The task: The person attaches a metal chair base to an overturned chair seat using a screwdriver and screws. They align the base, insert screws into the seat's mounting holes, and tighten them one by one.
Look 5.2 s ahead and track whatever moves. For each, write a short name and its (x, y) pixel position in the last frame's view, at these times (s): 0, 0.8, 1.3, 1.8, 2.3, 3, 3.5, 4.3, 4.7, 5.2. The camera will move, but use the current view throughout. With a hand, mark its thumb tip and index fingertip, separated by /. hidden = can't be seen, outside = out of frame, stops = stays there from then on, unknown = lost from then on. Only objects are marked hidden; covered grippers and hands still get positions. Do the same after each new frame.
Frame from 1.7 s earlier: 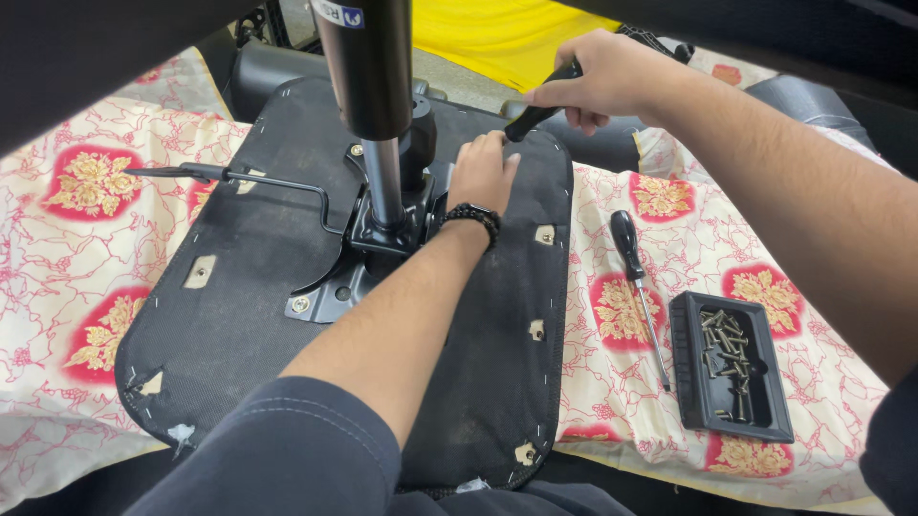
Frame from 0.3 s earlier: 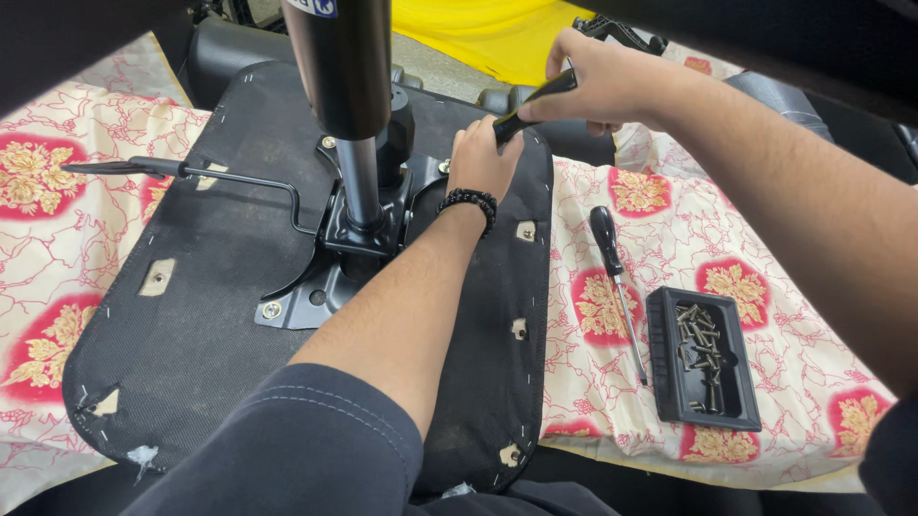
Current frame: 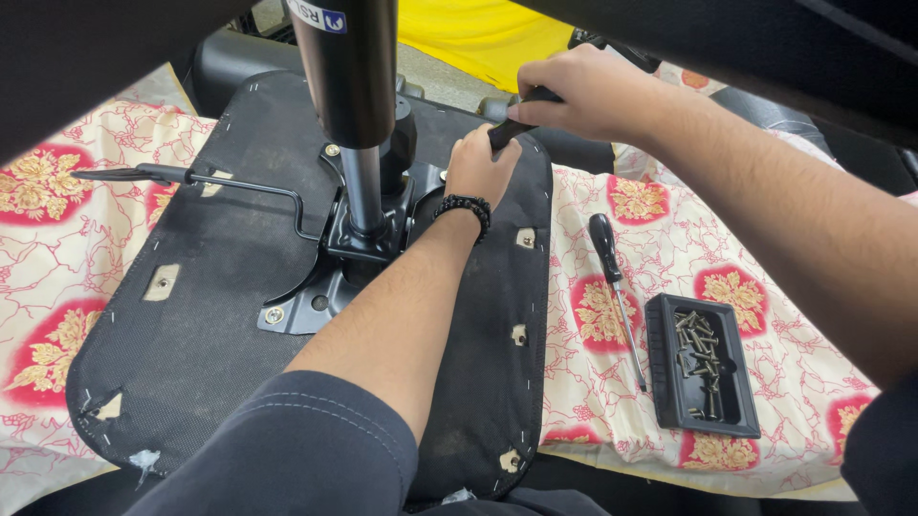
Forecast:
black-handled screwdriver: (509, 128) (504, 129) (496, 125) (510, 135) (511, 134) (525, 140) (534, 130) (532, 138) (527, 141) (524, 150)
left hand: (515, 142)/(501, 141) (507, 143)/(503, 144) (502, 137)/(497, 142) (513, 146)/(505, 150) (514, 146)/(505, 151) (520, 173)/(509, 134) (443, 176)/(447, 170) (443, 172)/(447, 167) stops
right hand: (517, 118)/(535, 100) (509, 109)/(543, 106) (498, 107)/(534, 95) (532, 131)/(540, 107) (527, 143)/(540, 99) (546, 136)/(565, 125) (564, 131)/(576, 101) (560, 139)/(569, 106) (553, 147)/(563, 116) (549, 172)/(561, 128)

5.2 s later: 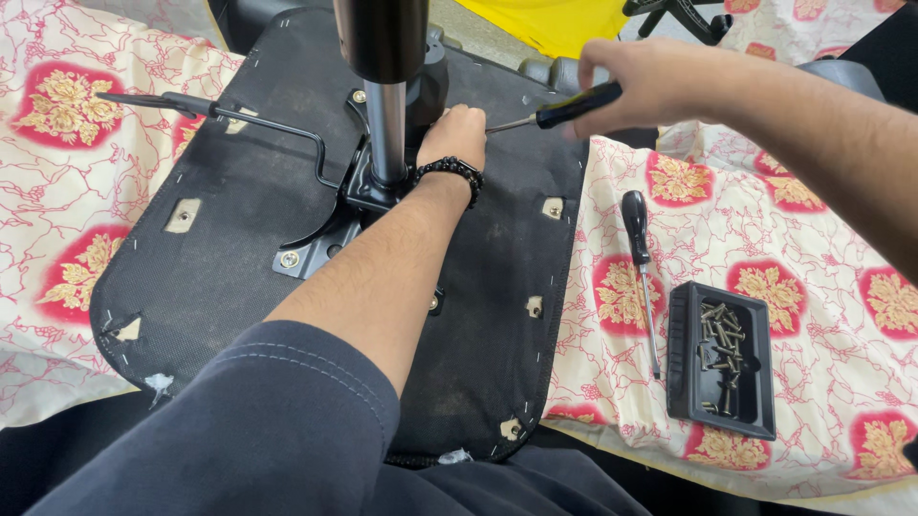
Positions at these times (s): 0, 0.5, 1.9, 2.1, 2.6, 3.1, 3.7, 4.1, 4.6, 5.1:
black-handled screwdriver: (556, 112) (546, 104) (543, 92) (555, 98) (553, 99) (562, 112) (615, 202) (601, 250) (606, 274) (602, 276)
left hand: (475, 134)/(473, 130) (474, 136)/(474, 131) (469, 132)/(474, 130) (467, 133)/(473, 127) (468, 132)/(473, 127) (468, 133)/(473, 128) (470, 132)/(473, 120) (482, 147)/(476, 128) (470, 159)/(469, 127) (543, 247)/(545, 222)
right hand: (580, 136)/(598, 90) (549, 93)/(570, 112) (542, 102)/(585, 98) (547, 103)/(581, 115) (564, 113)/(574, 95) (551, 113)/(568, 138) (603, 203)/(610, 217) (590, 245)/(601, 254) (594, 270)/(608, 281) (597, 267)/(611, 275)

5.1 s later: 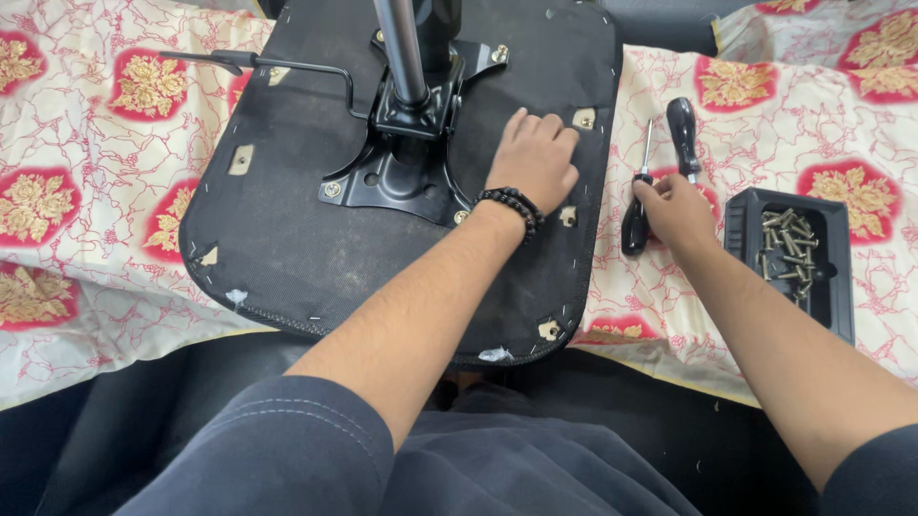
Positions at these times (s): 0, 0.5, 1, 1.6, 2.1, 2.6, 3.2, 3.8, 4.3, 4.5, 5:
small metal screw: hidden hidden (777, 254) (614, 224) (572, 226) (562, 216) (566, 214) stops
left hand: (569, 165)/(569, 139) (635, 262)/(642, 248) (692, 274)/(690, 276) (547, 218)/(547, 203) (565, 230)/(560, 212) (567, 226)/(560, 206) (568, 229)/(565, 213) (565, 222)/(559, 201) (571, 217)/(561, 204) (571, 216)/(560, 210) (584, 213)/(569, 209)
right hand: (636, 188)/(653, 197) (750, 230)/(751, 226) (768, 260)/(778, 250) (623, 226)/(622, 213) (571, 227)/(577, 217) (562, 211)/(580, 210) (578, 221)/(593, 217) (566, 208)/(585, 207) (567, 206)/(583, 208) (594, 187)/(615, 206) (610, 241)/(647, 205)

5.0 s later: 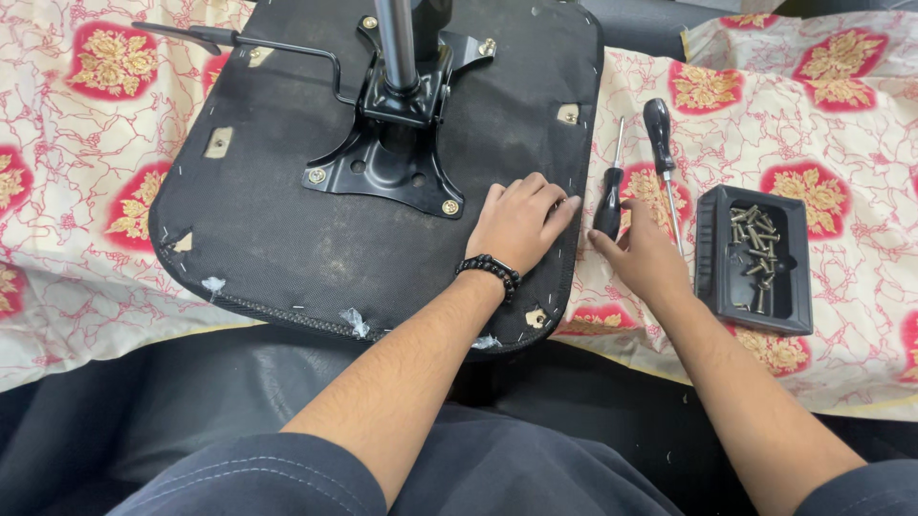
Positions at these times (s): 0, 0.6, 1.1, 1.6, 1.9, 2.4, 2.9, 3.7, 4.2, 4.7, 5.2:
black-handled screwdriver: (611, 186) (621, 189) (630, 185) (723, 164) (712, 159) (672, 146) (676, 142) (634, 118) (625, 137) (618, 131) (599, 124)
left hand: (575, 210)/(559, 206) (570, 206)/(570, 201) (565, 206)/(570, 196) (560, 209)/(560, 196) (564, 207)/(561, 201) (557, 214)/(560, 193) (560, 209)/(563, 195) (561, 209)/(558, 195) (560, 209)/(554, 200) stops
right hand: (594, 241)/(628, 208) (629, 213)/(623, 211) (643, 216)/(659, 206) (820, 148)/(802, 145) (836, 126)/(781, 120) (756, 97)/(727, 104) (759, 81)/(737, 83) (603, 125)/(615, 94) (578, 136)/(600, 132) (580, 143)/(596, 128) (573, 141)/(585, 124)

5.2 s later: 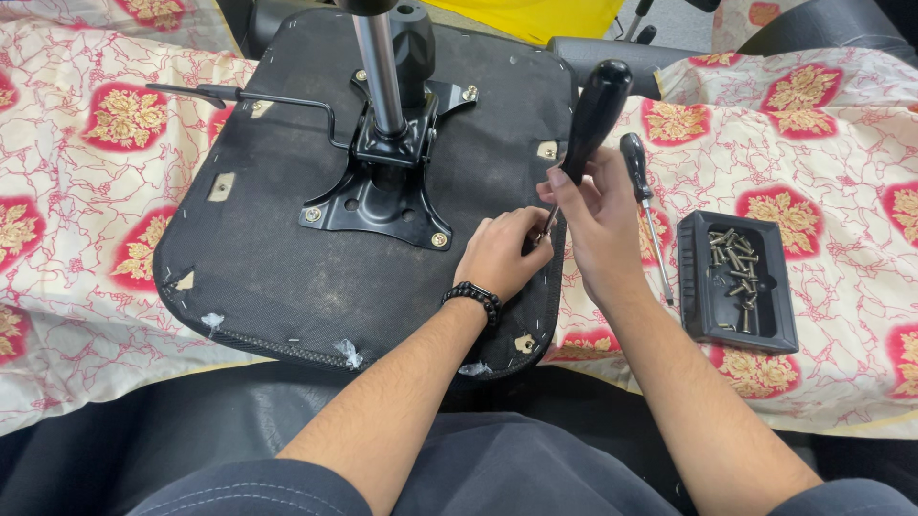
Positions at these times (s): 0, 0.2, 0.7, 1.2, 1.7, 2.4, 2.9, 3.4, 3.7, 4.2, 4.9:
black-handled screwdriver: (579, 155) (595, 166) (593, 162) (573, 152) (582, 149) (594, 154) (592, 151) (573, 147) (593, 153) (597, 149) (593, 157)
left hand: (549, 240)/(546, 222) (552, 236)/(545, 223) (551, 245)/(543, 232) (548, 247)/(546, 226) (552, 237)/(547, 213) (555, 242)/(547, 218) (551, 239)/(546, 217) (547, 241)/(545, 208) (548, 243)/(547, 214) (547, 230)/(546, 211) (533, 223)/(540, 209)
right hand: (558, 172)/(568, 156) (555, 174)/(572, 157) (561, 178)/(579, 167) (568, 172)/(566, 148) (581, 154)/(575, 136) (566, 164)/(574, 155) (575, 158)/(575, 146) (581, 154)/(579, 130) (570, 162)/(597, 142) (576, 149)/(590, 142) (631, 121)/(597, 95)

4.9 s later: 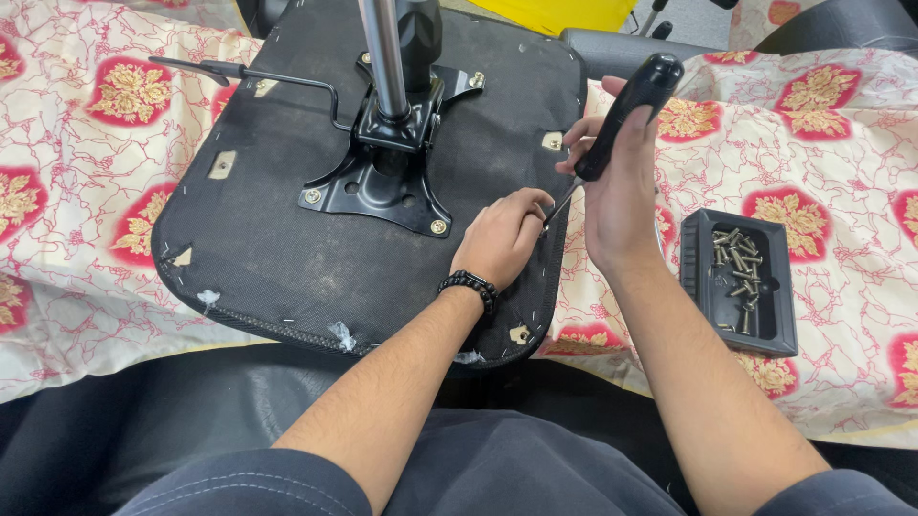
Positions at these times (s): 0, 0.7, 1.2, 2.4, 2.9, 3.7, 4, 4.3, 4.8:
black-handled screwdriver: (601, 151) (578, 142) (593, 147) (586, 153) (601, 167) (616, 171) (606, 175) (602, 175) (592, 160)
left hand: (537, 216)/(545, 203) (557, 222)/(546, 208) (558, 223)/(549, 219) (552, 226)/(544, 218) (551, 227)/(551, 217) (552, 236)/(547, 225) (551, 234)/(548, 225) (551, 237)/(545, 224) (547, 243)/(542, 224)
right hand: (642, 114)/(609, 87) (583, 148)/(574, 129) (592, 160)/(579, 134) (578, 177)/(571, 144) (577, 181)/(591, 144) (568, 204)/(575, 195) (556, 201)/(581, 171) (585, 185)/(583, 160) (580, 173)/(582, 144)

